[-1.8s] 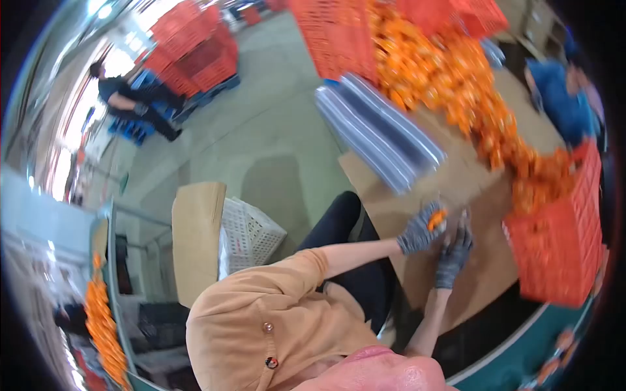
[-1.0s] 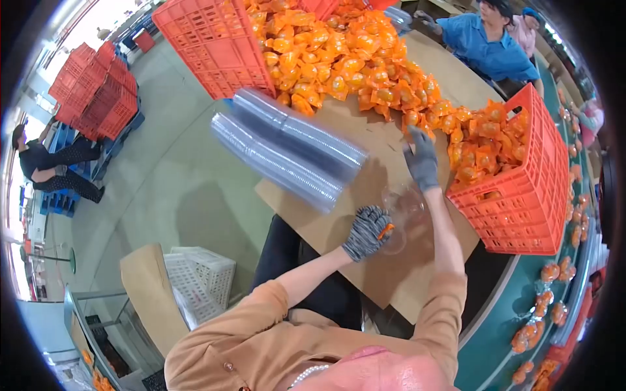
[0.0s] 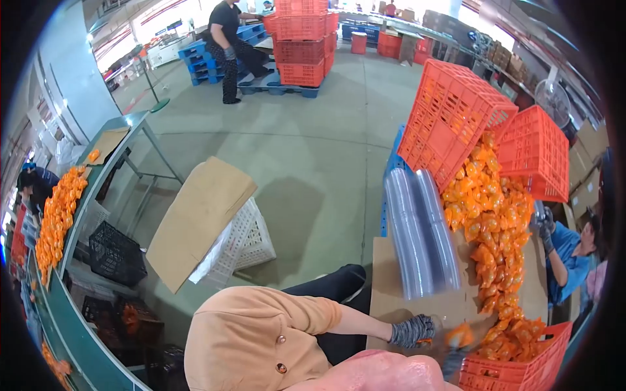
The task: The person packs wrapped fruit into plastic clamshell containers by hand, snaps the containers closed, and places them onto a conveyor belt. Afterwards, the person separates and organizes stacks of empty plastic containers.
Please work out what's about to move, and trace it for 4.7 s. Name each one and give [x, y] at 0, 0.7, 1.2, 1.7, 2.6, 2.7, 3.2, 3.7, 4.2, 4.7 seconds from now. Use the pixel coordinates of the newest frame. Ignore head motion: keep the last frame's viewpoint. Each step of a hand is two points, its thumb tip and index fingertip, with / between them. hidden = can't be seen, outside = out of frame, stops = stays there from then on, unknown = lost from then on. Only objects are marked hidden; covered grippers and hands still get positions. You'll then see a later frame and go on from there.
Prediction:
clear plastic clamshell container: [440, 332] hidden hidden [434, 329] [435, 333] [435, 333] [433, 336] [434, 340] [420, 333] [415, 328]
orange wrapped fruit: [424, 341] [415, 341] [412, 344] [420, 340] [425, 333] [424, 333] [422, 336] [423, 338] [414, 338] [416, 327]
orange wrapped fruit: [459, 336] hidden hidden [414, 349] [420, 346] [420, 346] [420, 346] [426, 343] [411, 342] [414, 336]
left hand: [424, 343]/[426, 337] [414, 346]/[413, 339] [411, 346]/[412, 337] [421, 340]/[421, 336] [425, 338]/[431, 329] [424, 338]/[430, 328] [422, 336]/[431, 329] [416, 350]/[433, 328] [407, 349]/[427, 330] [400, 342]/[405, 326]
right hand: [488, 321]/[483, 313] [478, 299]/[475, 290] [459, 301]/[458, 291] [412, 347]/[422, 336] [411, 347]/[434, 335] [412, 345]/[438, 334] [406, 346]/[429, 345] [428, 360]/[441, 358] [434, 326]/[440, 319] [423, 331]/[430, 320]

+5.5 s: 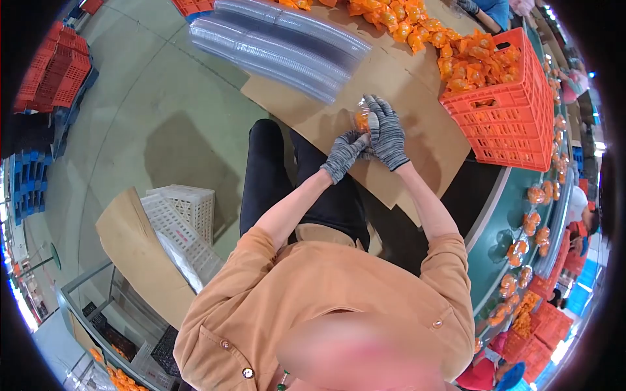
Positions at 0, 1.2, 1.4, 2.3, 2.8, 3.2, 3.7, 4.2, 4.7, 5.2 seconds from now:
clear plastic clamshell container: [365, 119] [364, 123] [363, 123] [361, 127] [359, 129] [357, 129] [387, 135] hidden hidden hidden
orange wrapped fruit: [363, 120] [362, 121] [361, 122] [358, 125] [357, 128] [355, 129] [385, 128] hidden hidden hidden
orange wrapped fruit: [367, 126] [369, 134] [368, 134] [367, 137] [366, 140] [361, 135] [389, 146] hidden hidden hidden
left hand: [365, 138]/[368, 137] [365, 143]/[366, 141] [368, 146]/[368, 143] [352, 136]/[362, 139] [360, 135]/[363, 138] [366, 143]/[367, 147] [374, 145]/[378, 146] [372, 139]/[374, 130] [350, 85]/[352, 70] [353, 83]/[354, 69]
right hand: [370, 116]/[368, 98] [369, 123]/[364, 104] [369, 122]/[363, 104] [367, 126]/[359, 109] [366, 126]/[357, 110] [364, 126]/[356, 108] [396, 134]/[397, 119] [500, 207]/[500, 194] [339, 102]/[339, 84] [352, 106]/[345, 94]

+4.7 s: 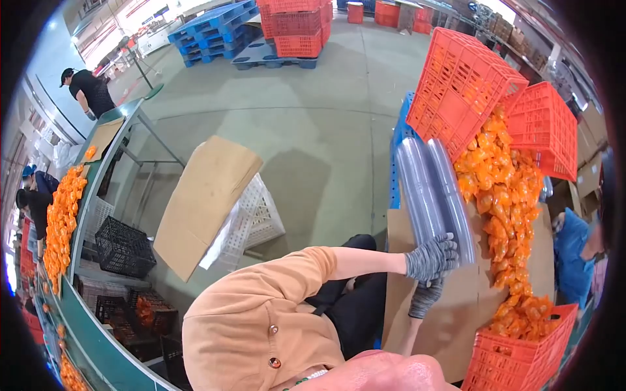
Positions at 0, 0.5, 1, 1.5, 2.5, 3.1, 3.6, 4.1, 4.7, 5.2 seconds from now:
clear plastic clamshell container: hidden [435, 276] [445, 303] [450, 321] [448, 317] [444, 321] [436, 314] stops
bunch of orange wrapped fruit: hidden hidden hidden hidden [491, 248] [482, 286] [465, 289] [459, 289] [461, 310] [473, 294]
orange wrapped fruit: hidden hidden hidden hidden hidden hidden hidden hidden [485, 285] [482, 300]
left hand: [445, 273]/[454, 266] [447, 274]/[456, 267] [444, 272]/[457, 262] [433, 327]/[454, 315] [423, 336]/[435, 327] [424, 330]/[441, 320] [471, 292]/[471, 290] [464, 292]/[466, 284] [462, 306]/[467, 305] [480, 285]/[482, 288]
right hand: [427, 277]/[437, 267] [431, 286]/[435, 276] [426, 322]/[431, 317] [478, 298]/[492, 291] [484, 258]/[495, 251] [483, 288]/[489, 283] [471, 300]/[474, 291] [471, 272]/[481, 267] [486, 293]/[491, 290] [466, 296]/[471, 292]

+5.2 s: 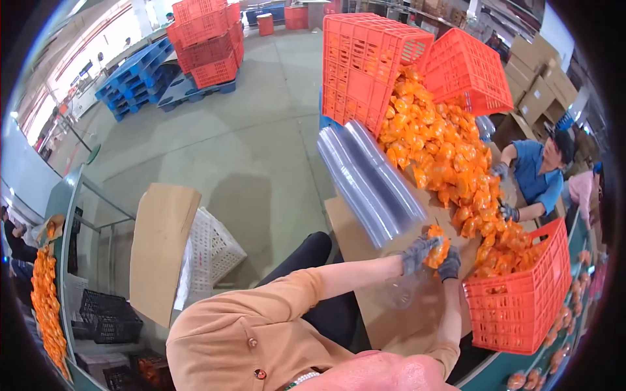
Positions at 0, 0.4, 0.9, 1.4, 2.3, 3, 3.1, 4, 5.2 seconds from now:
bunch of orange wrapped fruit: [436, 248] [446, 247] [452, 251] [448, 283] [300, 282] [304, 277] [304, 277] [343, 274] [370, 270]
orange wrapped fruit: [455, 252] [457, 264] [459, 278] hidden hidden hidden hidden [439, 304] [388, 296]
red plastic crate: [366, 70] [366, 70] [366, 70] [366, 70] [351, 64] [358, 62] [354, 62] [379, 105] [379, 105]
left hand: [440, 237]/[444, 240] [453, 236]/[452, 238] [462, 246]/[460, 245] [452, 268]/[460, 268] [279, 274]/[295, 279] [306, 264]/[323, 268] [296, 263]/[314, 267] [338, 269]/[353, 266] [372, 268]/[377, 262]
right hand: [437, 254]/[440, 248] [439, 263]/[448, 260] [454, 273]/[461, 268] [461, 275]/[471, 270] [388, 50]/[387, 36] [399, 53]/[397, 34] [397, 60]/[396, 42] [433, 301]/[453, 296] [407, 290]/[386, 275]

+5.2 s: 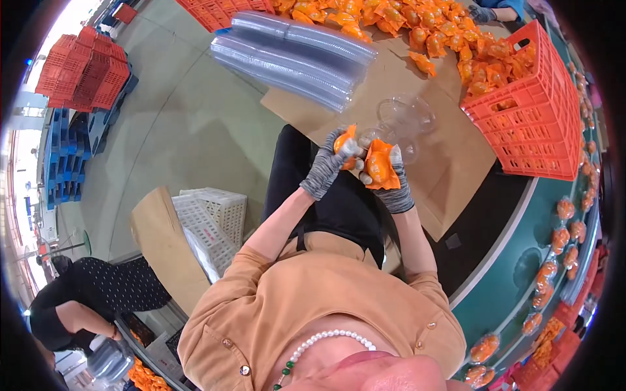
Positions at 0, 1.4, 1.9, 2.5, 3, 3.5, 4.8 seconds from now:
clear plastic clamshell container: [399, 127] [401, 121] [413, 119] [411, 122] [402, 130] [385, 133] [385, 136]
bunch of orange wrapped fruit: [345, 145] [385, 138] [401, 134] [403, 131] [405, 135] [389, 132] [381, 137]
orange wrapped fruit: [381, 164] [405, 147] [408, 143] [407, 135] [408, 139] [392, 137] hidden
left hand: [345, 142]/[347, 131] [393, 144]/[389, 126] [398, 137]/[400, 125] [409, 145]/[401, 116] [409, 149]/[401, 117] [386, 153]/[367, 121] [381, 143]/[386, 147]
right hand: [399, 147]/[364, 141] [394, 145]/[407, 135] [402, 147]/[412, 133] [421, 148]/[425, 131] [429, 97]/[413, 92] [396, 131]/[391, 118] [384, 136]/[384, 119]

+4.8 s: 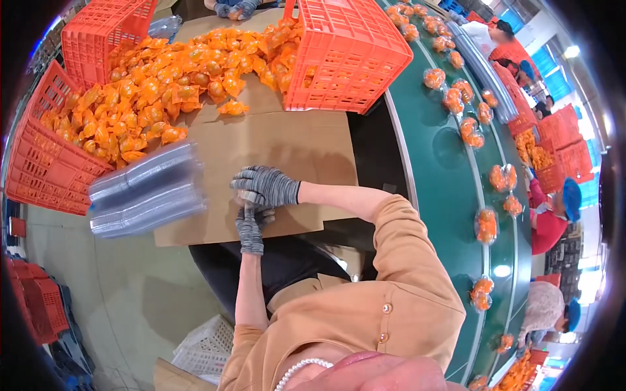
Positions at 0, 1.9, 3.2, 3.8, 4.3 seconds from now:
clear plastic clamshell container: hidden hidden [240, 185] [245, 177] [244, 173]
orange wrapped fruit: [234, 109] [234, 109] [234, 109] [231, 114] [222, 157]
left hand: [252, 201]/[259, 200] [190, 177]/[186, 167] [240, 196]/[234, 178] [239, 175]/[223, 151] [226, 154]/[218, 147]
right hand: [245, 199]/[235, 186] [193, 194]/[183, 182] [262, 210]/[256, 202] [233, 120]/[234, 109] [225, 94]/[230, 73]

